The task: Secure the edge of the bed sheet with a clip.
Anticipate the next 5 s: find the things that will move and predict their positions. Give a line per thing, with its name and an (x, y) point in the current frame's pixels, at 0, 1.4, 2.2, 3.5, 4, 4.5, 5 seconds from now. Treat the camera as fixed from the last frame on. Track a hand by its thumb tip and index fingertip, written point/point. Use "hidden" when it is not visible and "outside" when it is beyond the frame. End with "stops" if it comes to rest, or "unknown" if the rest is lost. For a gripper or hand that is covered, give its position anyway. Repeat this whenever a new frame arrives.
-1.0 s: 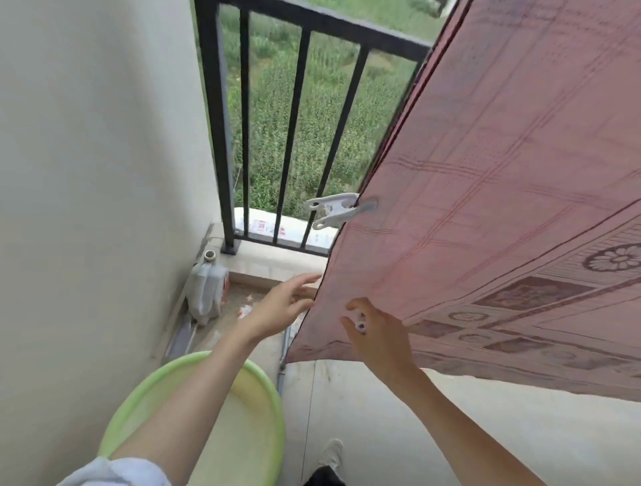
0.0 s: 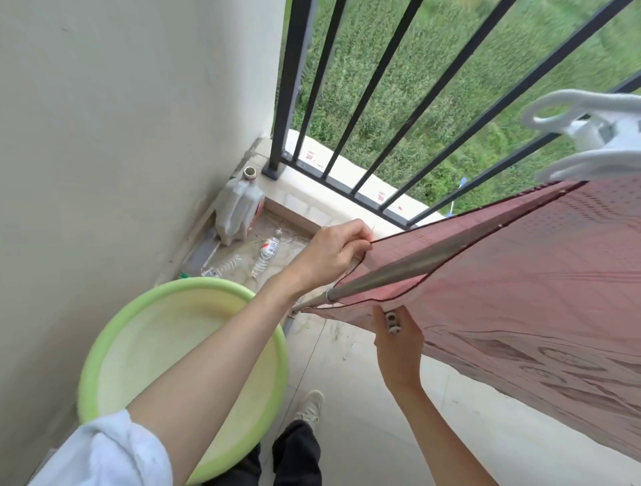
small grey clothes clip: (393, 322) (364, 323) (359, 294) (342, 297) (343, 298) (345, 297) (343, 290)
pink patterned bed sheet: (531, 296) (538, 284) (535, 286) (492, 278) (495, 277) (501, 277) (557, 278)
left hand: (362, 242)/(368, 247) (361, 273)/(361, 272) (352, 280)/(355, 276) (351, 270)/(351, 272) (347, 277)/(349, 279) (350, 277)/(346, 287) (353, 295)/(351, 282)
right hand: (375, 306)/(381, 326) (365, 320)/(359, 324) (353, 307)/(345, 319) (333, 308)/(317, 301) (335, 308)/(319, 303) (336, 302)/(321, 298) (360, 337)/(344, 337)

